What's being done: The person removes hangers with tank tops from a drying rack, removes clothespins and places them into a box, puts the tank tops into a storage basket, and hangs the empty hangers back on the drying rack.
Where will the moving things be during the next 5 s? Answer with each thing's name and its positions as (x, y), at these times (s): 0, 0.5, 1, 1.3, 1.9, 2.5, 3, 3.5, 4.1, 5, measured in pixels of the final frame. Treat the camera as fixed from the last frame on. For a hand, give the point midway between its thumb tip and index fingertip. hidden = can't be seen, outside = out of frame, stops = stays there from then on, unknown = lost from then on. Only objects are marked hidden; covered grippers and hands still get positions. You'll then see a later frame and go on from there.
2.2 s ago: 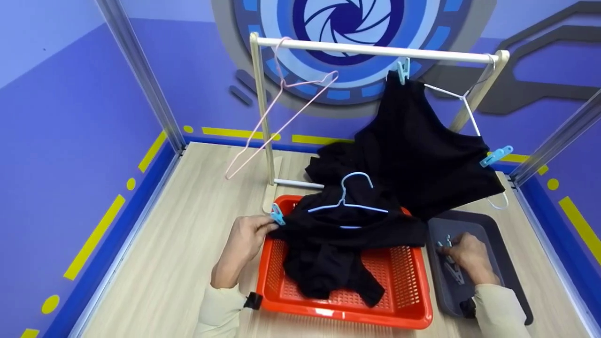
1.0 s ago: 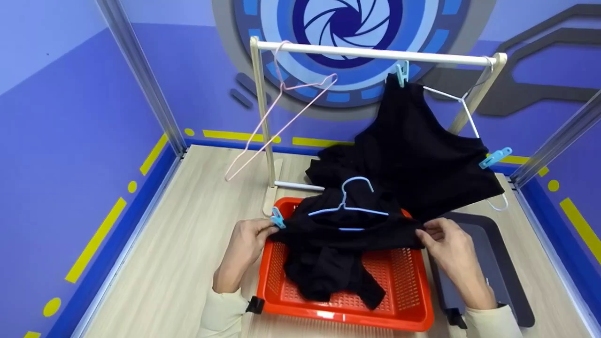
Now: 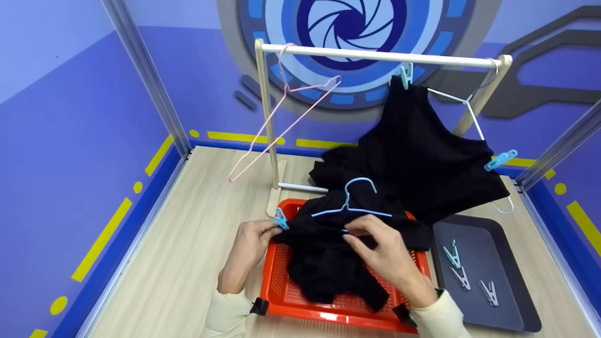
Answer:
black tank top: (333, 233) (369, 230) (363, 232) (358, 232) (356, 235) (356, 234) (358, 234) (369, 231) (340, 232) (350, 233)
blue clothespin: (281, 220) (281, 220) (281, 220) (279, 215) (279, 220) (282, 220) (288, 220) (315, 219) (350, 210) (442, 212)
right hand: (348, 235) (306, 221) (289, 212) (283, 215) (278, 222) (284, 225) (290, 223) (316, 223) (353, 211) (445, 211)

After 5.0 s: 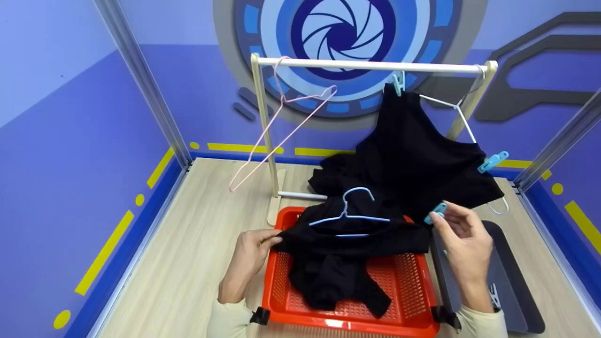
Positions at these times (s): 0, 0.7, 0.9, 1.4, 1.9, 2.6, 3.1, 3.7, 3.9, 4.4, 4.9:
blue clothespin: (436, 213) (484, 231) (493, 235) (484, 255) (482, 264) (480, 271) stops
left hand: (288, 239) (288, 239) (288, 239) (288, 239) (288, 239) (288, 239) (288, 240) (288, 239) (288, 240) (288, 240) (305, 231)
right hand: (442, 214) (486, 232) (496, 237) (490, 258) (488, 267) (479, 247) (435, 227) (384, 217) (373, 220) stops

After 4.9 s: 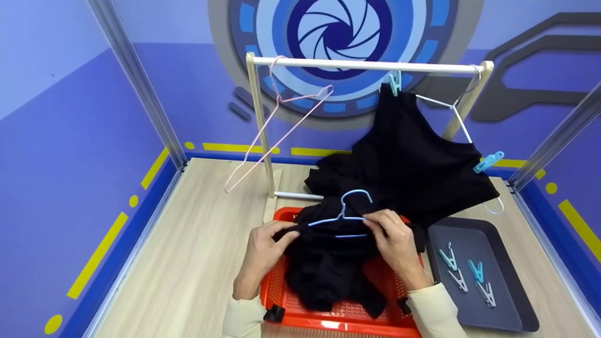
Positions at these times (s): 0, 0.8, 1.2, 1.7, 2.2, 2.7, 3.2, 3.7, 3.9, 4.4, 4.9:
light blue wire hanger: (342, 217) (351, 211) (359, 205) (366, 202) (376, 198) (395, 183) (364, 198) (343, 212) (340, 214) stops
left hand: (302, 232) (292, 228) (287, 225) (284, 224) (283, 224) (279, 227) (265, 215) (297, 222) (300, 223) stops
right hand: (367, 222) (378, 218) (387, 215) (394, 211) (403, 210) (411, 206) (389, 213) (373, 221) (370, 222) (368, 224) (385, 229)

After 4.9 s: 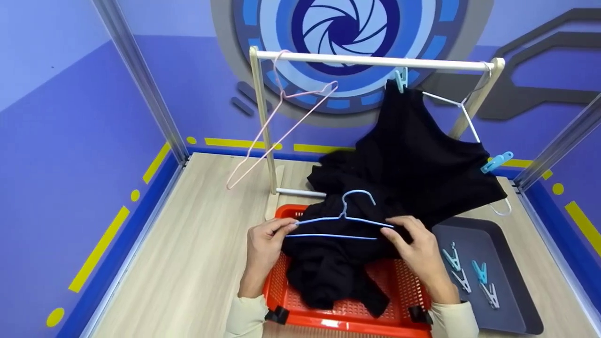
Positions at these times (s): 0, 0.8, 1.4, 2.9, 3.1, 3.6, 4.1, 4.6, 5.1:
light blue wire hanger: (343, 217) (324, 205) (305, 183) (291, 181) stops
black tank top: (346, 230) (349, 230) (351, 229) (336, 230) (336, 230) (339, 218) (336, 239) (335, 236) (337, 241)
left hand: (301, 226) (284, 221) (275, 220) (271, 224) stops
right hand: (388, 229) (417, 221) (404, 227) (330, 218) (335, 216) (353, 208) (336, 264) (327, 256) (339, 206)

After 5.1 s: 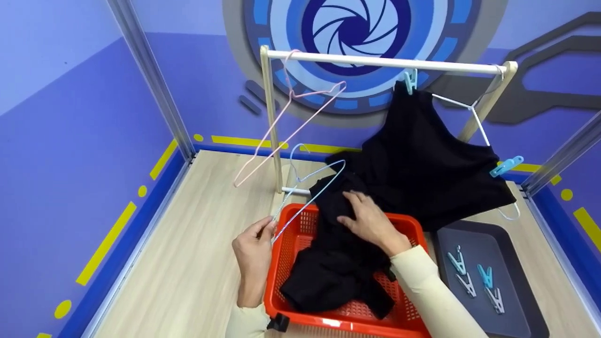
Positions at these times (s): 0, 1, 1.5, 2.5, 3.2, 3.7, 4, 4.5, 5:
light blue wire hanger: (299, 182) (299, 180) (300, 182) (302, 182) (304, 181) (304, 182) (304, 181) (303, 180) (305, 157)
black tank top: (343, 241) (343, 238) (334, 249) (339, 265) (335, 270) (346, 271) stops
left hand: (277, 222) (277, 222) (280, 224) (280, 223) (282, 223) (282, 224) (283, 224) (280, 220) (281, 200)
right hand: (345, 207) (357, 216) (335, 274) (340, 291) (335, 258) (385, 241) (419, 241) (426, 255) (428, 255)

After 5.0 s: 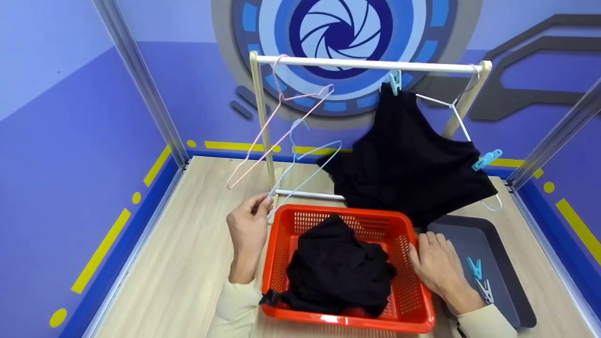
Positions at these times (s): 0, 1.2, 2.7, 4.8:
light blue wire hanger: (296, 158) (301, 93) (302, 102) (302, 102)
black tank top with white hanger and clothespins: (412, 161) (412, 161) (412, 161) (400, 159)
left hand: (274, 200) (280, 140) (399, 180) (449, 180)

